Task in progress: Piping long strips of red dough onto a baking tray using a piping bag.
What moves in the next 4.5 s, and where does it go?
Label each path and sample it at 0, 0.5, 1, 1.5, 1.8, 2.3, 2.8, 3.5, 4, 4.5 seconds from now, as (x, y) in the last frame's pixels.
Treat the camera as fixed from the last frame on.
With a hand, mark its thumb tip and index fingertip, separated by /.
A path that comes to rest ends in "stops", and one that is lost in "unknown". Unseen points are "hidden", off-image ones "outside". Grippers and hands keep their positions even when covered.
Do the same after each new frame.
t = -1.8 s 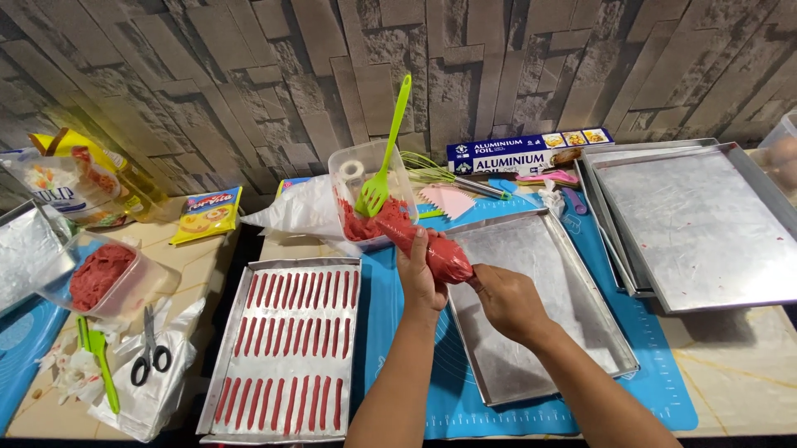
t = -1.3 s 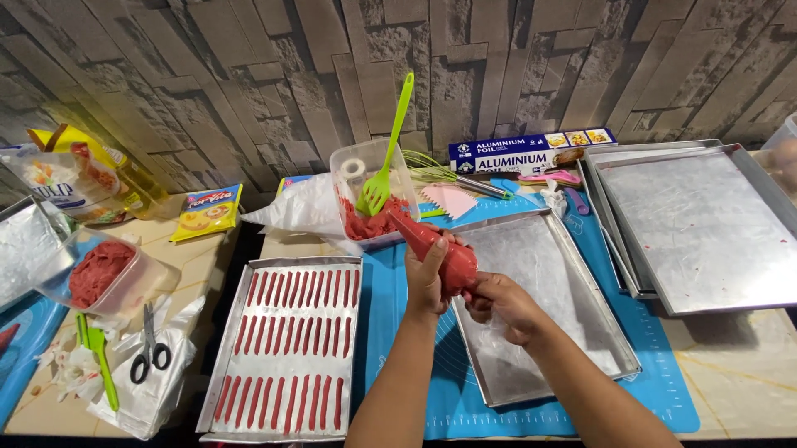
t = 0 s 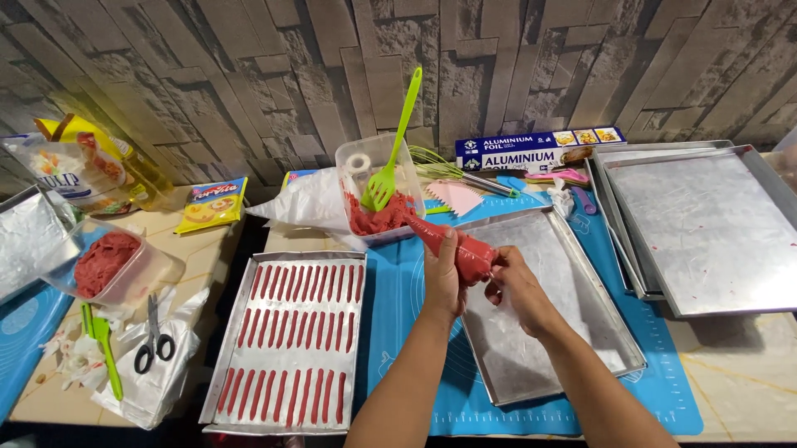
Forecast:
piping bag of red dough: (461, 251) (499, 247) (504, 247) (501, 252) (491, 261) (488, 264) (500, 248) (523, 290) (496, 280) (493, 279)
left hand: (453, 232)/(447, 228) (484, 242)/(489, 227) (481, 240)/(488, 236) (466, 243)/(476, 245) (459, 244)/(477, 245) (457, 244)/(476, 245) (446, 232)/(453, 233) (548, 283)/(541, 279) (515, 270)/(511, 278) (502, 267)/(507, 278)
right hand: (493, 267)/(488, 261) (494, 266)/(497, 237) (497, 260)/(506, 230) (482, 265)/(493, 237) (479, 275)/(489, 249) (476, 277)/(482, 252) (485, 261)/(497, 235) (487, 254)/(479, 274) (460, 255)/(471, 273) (451, 251)/(471, 269)

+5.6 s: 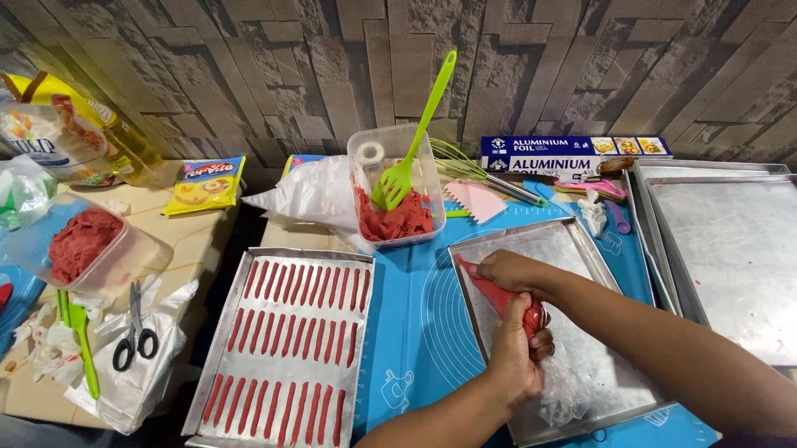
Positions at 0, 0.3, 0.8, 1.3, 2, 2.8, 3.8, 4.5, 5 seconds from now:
piping bag of red dough: (513, 306) (514, 308) (518, 317) (524, 325) (529, 331) (529, 313) (517, 307) stops
left hand: (527, 296)/(530, 309) (531, 301)/(532, 314) (537, 311)/(539, 324) (542, 320)/(547, 337) (551, 327)/(555, 340) (556, 314)/(554, 319) (532, 301)/(534, 316) stops
right hand: (469, 268)/(486, 283) (477, 275)/(485, 288) (476, 282)/(493, 296) (479, 292)/(490, 309) (484, 301)/(495, 319) (487, 287)/(499, 298) (484, 260)/(489, 284) stops

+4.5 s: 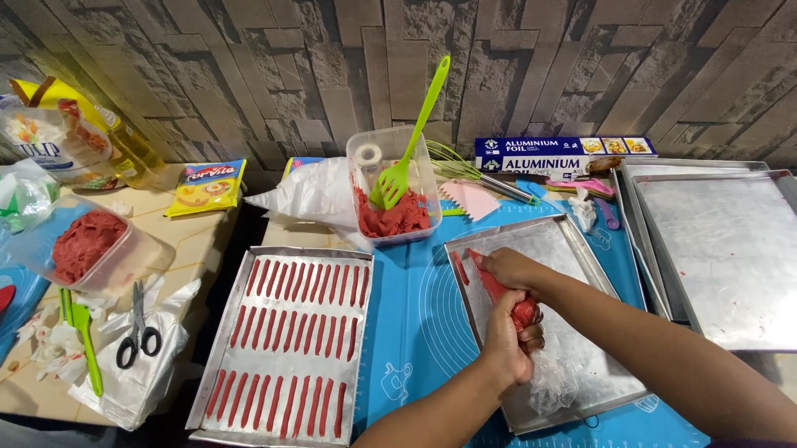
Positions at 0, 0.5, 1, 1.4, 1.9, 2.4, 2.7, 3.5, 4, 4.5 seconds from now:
piping bag of red dough: (512, 300) (512, 302) (515, 309) (519, 316) (522, 322) (526, 327) (529, 331) (528, 308) (553, 308) (549, 304)
left hand: (525, 293)/(526, 305) (526, 296)/(528, 310) (530, 304)/(533, 318) (535, 310)/(538, 326) (538, 317)/(539, 331) (542, 322)/(541, 339) (546, 326)/(547, 339) (552, 310)/(550, 314) (586, 344)/(571, 308) (580, 339)/(569, 315)
right hand: (475, 255)/(483, 280) (478, 259)/(482, 282) (478, 266)/(490, 284) (481, 273)/(493, 291) (482, 278)/(494, 296) (485, 284)/(495, 301) (486, 288)/(498, 306) (488, 267)/(493, 286) (476, 290)/(492, 266) (487, 267)/(497, 258)

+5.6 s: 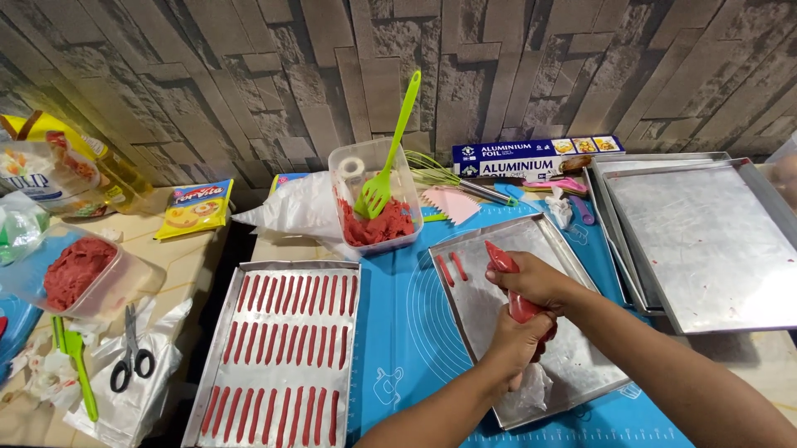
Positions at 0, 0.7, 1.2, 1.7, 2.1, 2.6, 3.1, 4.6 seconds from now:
piping bag of red dough: (523, 302) (508, 299) (502, 297) (501, 296) (501, 298) (504, 303) (510, 309) (521, 325)
left hand: (552, 316)/(547, 308) (525, 297)/(528, 309) (515, 293)/(520, 304) (514, 292)/(519, 303) (515, 294)/(521, 306) (520, 299)/(523, 314) (524, 305)/(529, 324) (540, 324)/(542, 335)
right hand: (485, 275)/(497, 276) (480, 254)/(482, 280) (473, 256)/(480, 277) (475, 255)/(481, 275) (471, 256)/(482, 280) (474, 262)/(482, 283) (477, 268)/(486, 288) (484, 286)/(491, 302)

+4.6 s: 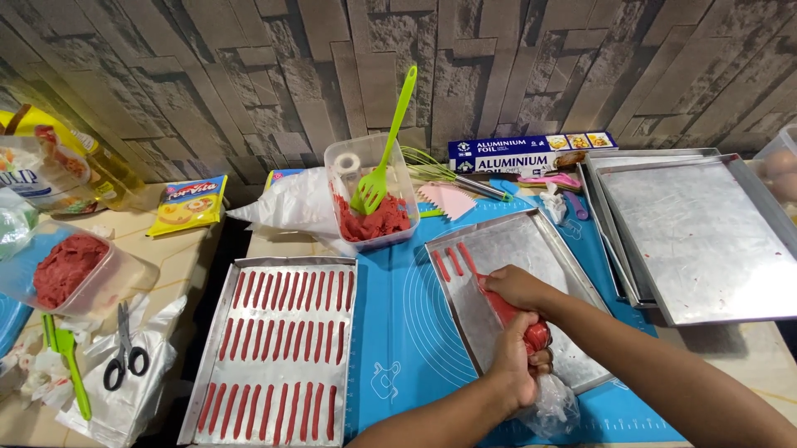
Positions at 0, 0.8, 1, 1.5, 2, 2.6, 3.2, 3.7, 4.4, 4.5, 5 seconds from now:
piping bag of red dough: (517, 317) (532, 302) (530, 302) (523, 293) (516, 293) (517, 294) (519, 290) (512, 289) stops
left hand: (536, 316)/(538, 327) (567, 331)/(546, 293) (564, 331)/(544, 295) (552, 315)/(535, 293) (536, 308)/(537, 296) (540, 311)/(537, 304) (539, 292)/(549, 297) (542, 303)/(543, 303) (535, 303)/(528, 304) stops
right hand: (480, 280)/(487, 296) (479, 278)/(492, 269) (473, 272)/(492, 267) (503, 226)/(497, 260) (485, 280)/(490, 263) (487, 265)/(496, 275) (495, 249)/(493, 266) (482, 249)/(490, 264) stops

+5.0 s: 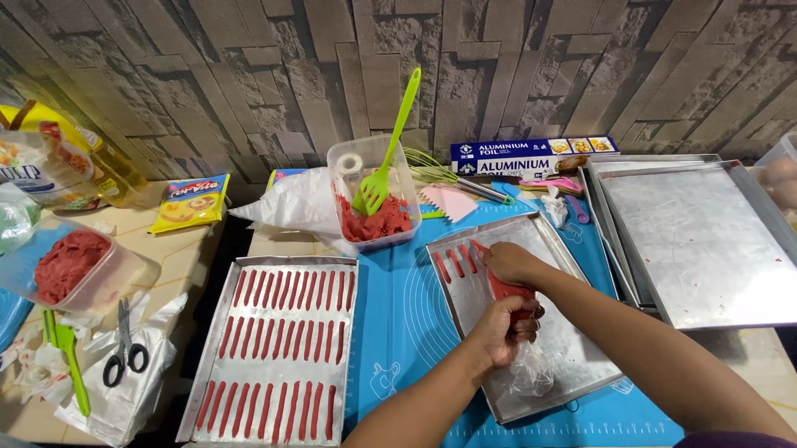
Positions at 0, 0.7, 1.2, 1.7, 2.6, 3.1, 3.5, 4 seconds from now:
piping bag of red dough: (509, 291) (512, 298) (517, 304) (521, 310) (526, 317) (534, 323) (529, 300) (525, 301)
left hand: (534, 304)/(529, 305) (541, 315)/(536, 316) (546, 323)/(542, 325) (549, 329)/(548, 333) (554, 335)/(555, 335) (567, 348)/(566, 347) (561, 345)/(551, 309) (550, 343)/(551, 317)
right hand: (481, 249)/(491, 265) (483, 255)/(494, 275) (488, 263)/(493, 279) (491, 270)/(495, 282) (492, 275)/(496, 289) (503, 282)/(502, 287) (499, 292)/(513, 265) (499, 287)/(505, 279)

